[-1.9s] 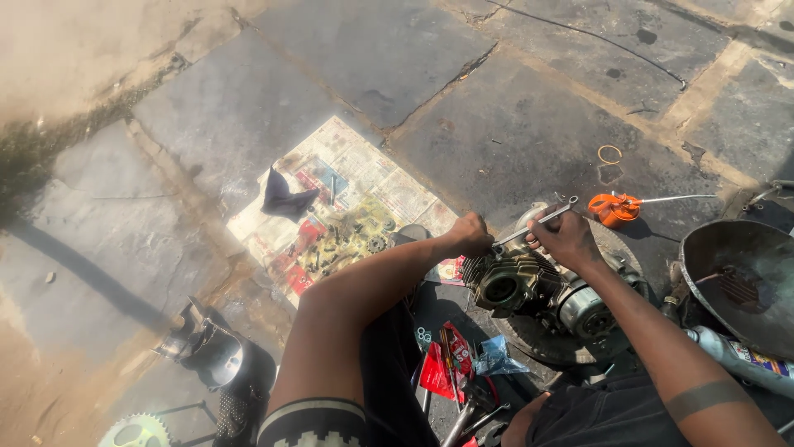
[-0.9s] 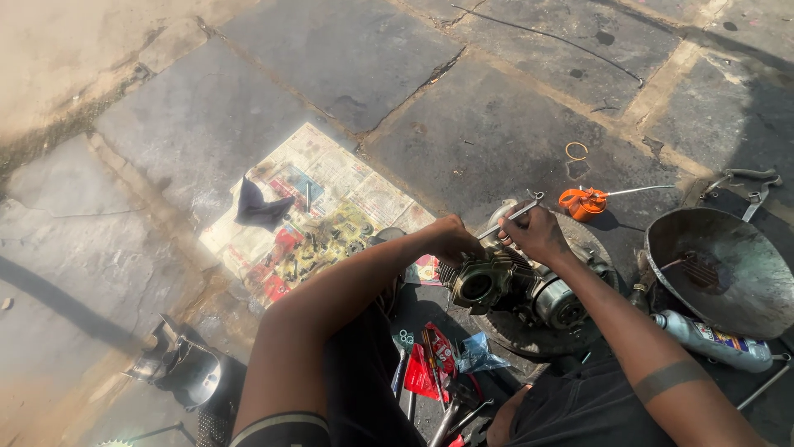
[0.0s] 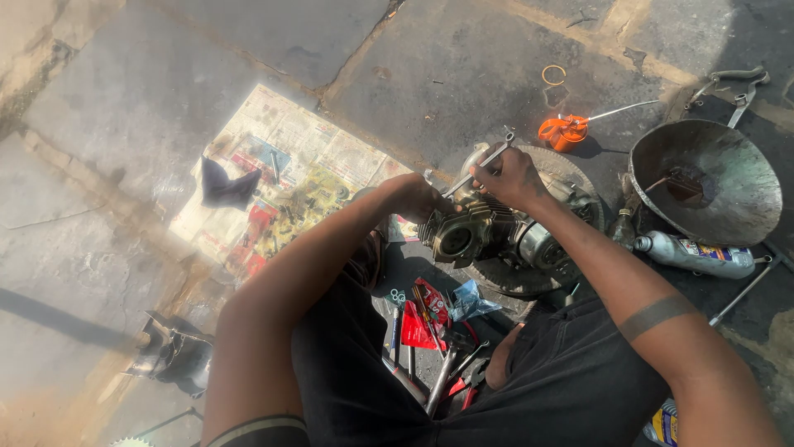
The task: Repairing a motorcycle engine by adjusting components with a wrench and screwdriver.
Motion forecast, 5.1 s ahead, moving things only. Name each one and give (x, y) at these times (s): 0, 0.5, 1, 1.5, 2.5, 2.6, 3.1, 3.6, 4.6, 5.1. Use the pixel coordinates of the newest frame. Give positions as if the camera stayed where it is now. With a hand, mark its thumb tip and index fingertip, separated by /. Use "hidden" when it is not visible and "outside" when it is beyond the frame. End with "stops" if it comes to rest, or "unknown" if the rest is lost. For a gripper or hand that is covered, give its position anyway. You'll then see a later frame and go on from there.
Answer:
silver ring wrench: (479, 168) (478, 170) (479, 169) (515, 138) (552, 135) (550, 136) (547, 140) (511, 153) (474, 173) (474, 174)
small screwdriver: (428, 178) (429, 178) hidden hidden hidden hidden hidden (398, 203) hidden hidden
left hand: (433, 220)/(459, 214) (443, 217)/(424, 206) (435, 202)/(424, 190) (439, 187)/(433, 186) (450, 196)/(444, 185) (448, 196)/(444, 184) (449, 198)/(445, 185) (415, 189)/(413, 186) (422, 206)/(415, 185) (415, 228)/(413, 211)
right hand: (473, 170)/(482, 166) (475, 168)/(480, 171) (473, 167)/(474, 174) (510, 136)/(514, 134) (546, 132)/(553, 128) (545, 133)/(552, 129) (542, 136)/(547, 133) (502, 152)/(510, 150) (472, 171)/(473, 175) (471, 171)/(476, 171)

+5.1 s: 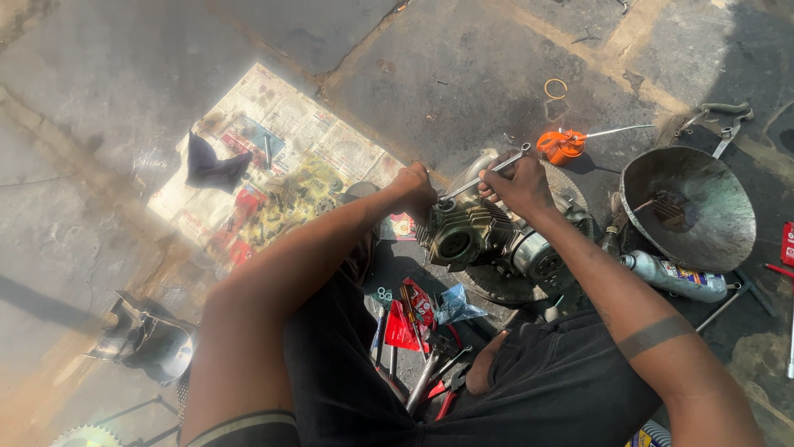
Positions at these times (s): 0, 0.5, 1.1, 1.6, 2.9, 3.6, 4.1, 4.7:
silver ring wrench: (486, 175) (482, 174) (482, 174) (481, 174) (480, 175) (530, 150) (554, 155) (550, 158)
left hand: (420, 225)/(418, 207) (417, 224)/(415, 208) (436, 224)/(418, 203) (433, 231)/(417, 201) (424, 173)/(432, 167) (448, 201)/(439, 194) (462, 191)/(461, 189) (463, 199)/(462, 188)
right hand: (484, 172)/(489, 173) (480, 172)/(489, 167) (480, 172)/(490, 167) (479, 173)/(489, 168) (482, 169)/(479, 173) (538, 145)/(533, 145) (560, 151)/(554, 151) (555, 153)/(549, 153)

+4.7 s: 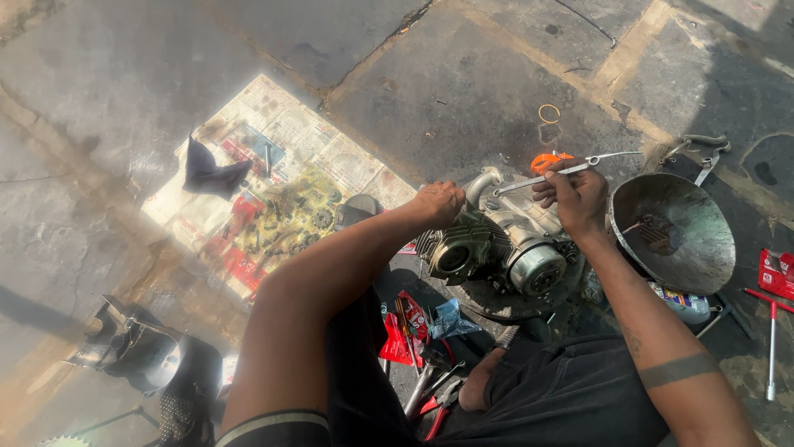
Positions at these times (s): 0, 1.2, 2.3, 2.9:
silver ring wrench: (546, 176) (482, 193) stops
left hand: (459, 212)/(458, 202) (427, 204)/(420, 202) (432, 214)/(429, 211) (433, 219)/(422, 219)
right hand: (551, 172)/(545, 171) (486, 188)/(481, 191) (484, 189)/(493, 182) (484, 190)/(492, 183)

